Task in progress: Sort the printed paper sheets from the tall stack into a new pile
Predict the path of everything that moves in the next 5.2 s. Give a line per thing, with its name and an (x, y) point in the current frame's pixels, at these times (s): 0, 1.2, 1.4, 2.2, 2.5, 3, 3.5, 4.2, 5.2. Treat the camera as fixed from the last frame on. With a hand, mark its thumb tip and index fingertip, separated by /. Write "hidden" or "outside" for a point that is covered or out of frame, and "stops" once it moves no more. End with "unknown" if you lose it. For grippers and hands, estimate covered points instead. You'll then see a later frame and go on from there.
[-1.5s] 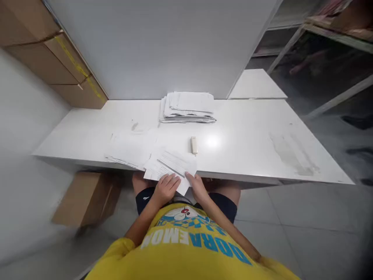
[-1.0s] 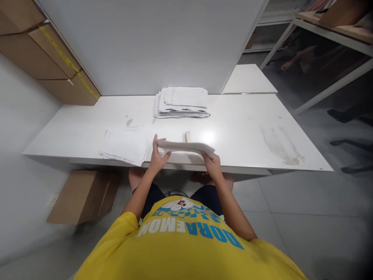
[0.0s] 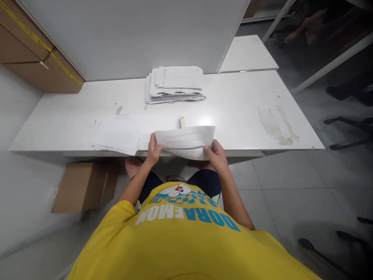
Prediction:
printed sheets with a dark stripe: (185, 142) (201, 147) (201, 146) (202, 140) (202, 140) (194, 79) (181, 82) stops
paper set with a blank top sheet: (119, 134) (119, 134) (119, 134) (119, 134) (119, 134) (119, 134) (119, 134) (137, 146) (162, 152)
left hand: (163, 144)/(161, 133) (182, 143)/(185, 129) (180, 141)/(183, 128) (180, 142)/(185, 131) (181, 144)/(184, 132) (182, 143)/(182, 129) (186, 144)/(186, 130) (146, 167)/(155, 163) (132, 160)/(137, 147)
right hand: (205, 147)/(204, 142) (218, 145)/(215, 139) (217, 144)/(213, 138) (221, 143)/(221, 137) (224, 141)/(223, 134) (214, 81)/(215, 76) unknown

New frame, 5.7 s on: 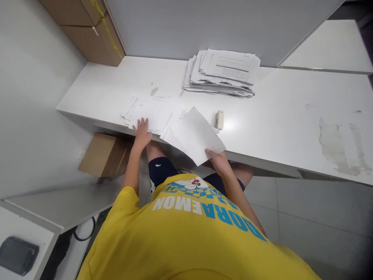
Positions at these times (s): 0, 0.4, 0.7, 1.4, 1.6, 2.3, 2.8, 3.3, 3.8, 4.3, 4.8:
paper set with a blank top sheet: (196, 136) (190, 132) (207, 130) (228, 140) (225, 150) (231, 133) (232, 149) (230, 149) (246, 131) (241, 132) outside
printed sheets with text and grids: hidden hidden (171, 124) (162, 116) stops
left hand: (148, 135)/(149, 119) (152, 139)/(161, 127) (151, 133)/(153, 119) (167, 136)/(166, 121) (187, 141)/(186, 131) (196, 134)/(196, 130) (198, 142)/(199, 137) (196, 149)/(194, 141) (226, 132)/(229, 118) (222, 127)/(229, 117) (220, 126)/(227, 120)
right hand: (206, 149)/(206, 142) (201, 141)/(201, 141) (214, 140)/(213, 139) (238, 155)/(242, 149) (236, 155)/(239, 154) (237, 142)/(245, 134) (245, 152)/(247, 150) (244, 158)/(247, 149) (253, 140)/(251, 131) (251, 138)/(246, 132) (349, 89)/(365, 70)

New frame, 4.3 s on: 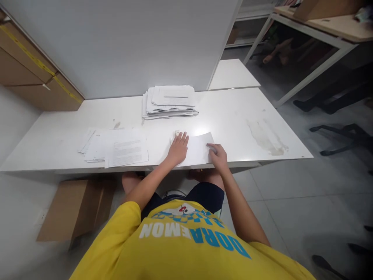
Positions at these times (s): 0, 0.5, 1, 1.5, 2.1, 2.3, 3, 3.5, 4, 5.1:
paper set with a blank top sheet: (195, 149) (227, 90) (173, 95) (178, 97) stops
printed sheets with text and grids: (126, 149) (126, 149) (126, 149) (126, 149) (159, 173) (168, 166) (179, 162) (166, 174) (162, 172) (186, 153)
left hand: (186, 145)/(188, 136) (184, 145)/(188, 138) (184, 145)/(188, 142) (170, 155)/(167, 141) (166, 188)/(173, 185) (154, 172)/(158, 163) (144, 170)/(146, 165) (145, 176)/(146, 175) (141, 173)/(136, 173) (161, 152)/(159, 152)
right hand: (211, 149)/(206, 144) (247, 105)/(249, 93) (190, 93)/(190, 90) unknown

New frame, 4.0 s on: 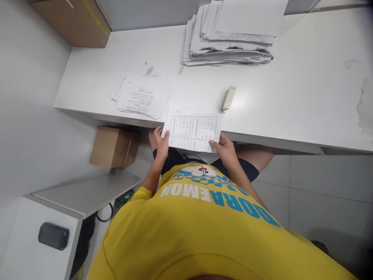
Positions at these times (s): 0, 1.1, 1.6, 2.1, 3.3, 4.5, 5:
printed sheets with text and grids: (192, 132) (230, 114) (217, 130) (237, 121) outside (245, 16) (245, 16)
printed sheets with a round seal: (142, 96) (142, 96) (142, 96) (142, 96) (142, 96) (155, 104) (160, 107)
small cream stapler: (228, 99) (228, 99) (228, 99) (229, 90) (209, 91) (217, 96) (217, 96)
left hand: (168, 129)/(161, 128) (199, 106)/(195, 107) (194, 116)/(195, 104) (230, 103)/(235, 93) (222, 99)/(216, 81) (176, 129)/(174, 117) (160, 125)/(151, 110)
right hand: (209, 140)/(210, 132) (250, 125)/(249, 123) (239, 137)/(237, 136) unknown

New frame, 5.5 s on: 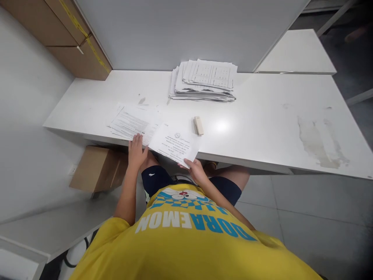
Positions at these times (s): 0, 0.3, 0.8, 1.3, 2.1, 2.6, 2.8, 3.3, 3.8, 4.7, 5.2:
sheets with dense lines of text: (129, 124) (127, 123) (159, 150) (171, 156) (177, 162) (181, 163) (182, 159) (140, 146) (124, 154) (215, 142) (215, 158)
printed sheets with a round seal: (175, 143) (178, 147) (188, 144) (182, 139) (186, 142) (196, 139) (197, 137) (184, 143) (147, 124) stops
left hand: (148, 146)/(143, 135) (135, 137)/(137, 133) (177, 156)/(181, 156) (153, 149)/(153, 146) (123, 140)/(117, 140) (156, 154)/(166, 155) (156, 153)/(163, 153) (112, 156)/(119, 156) (94, 171)/(109, 162) (187, 135)/(185, 127) (185, 145)/(184, 132)
right hand: (183, 159)/(181, 156) (187, 162)/(184, 160) (187, 158)/(184, 155) (189, 157)/(187, 153) (197, 163)/(194, 157) (205, 160)/(202, 156) (204, 160)/(201, 155) (205, 142)/(199, 135) (165, 133)/(166, 127) (225, 143)/(229, 137) unknown

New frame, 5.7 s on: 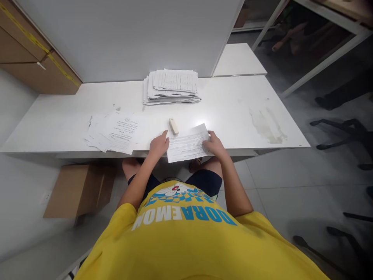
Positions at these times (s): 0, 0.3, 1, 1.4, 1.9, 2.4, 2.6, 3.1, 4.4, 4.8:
sheets with dense lines of text: (188, 144) (192, 138) (191, 140) (214, 128) (176, 84) stops
printed sheets with a round seal: (122, 132) (122, 132) (122, 132) (122, 132) (125, 135) (128, 135) (134, 140) (142, 150) (159, 165) (162, 169)
left hand: (167, 138)/(166, 131) (175, 141)/(176, 128) (174, 138)/(177, 129) (139, 141)/(130, 131) (128, 151)/(123, 144) (124, 152)/(125, 149) (134, 158)/(137, 157) (128, 168)/(117, 164) (149, 176)/(147, 175) (147, 173)/(147, 170)
right hand: (204, 143)/(204, 133) (207, 140)/(209, 132) (208, 144)/(209, 135) (229, 135)/(237, 126) (190, 78)/(198, 71) (215, 128)/(217, 119) (171, 153)/(164, 145) (162, 158)/(152, 158) (175, 162)/(176, 164) (178, 163)/(178, 165)

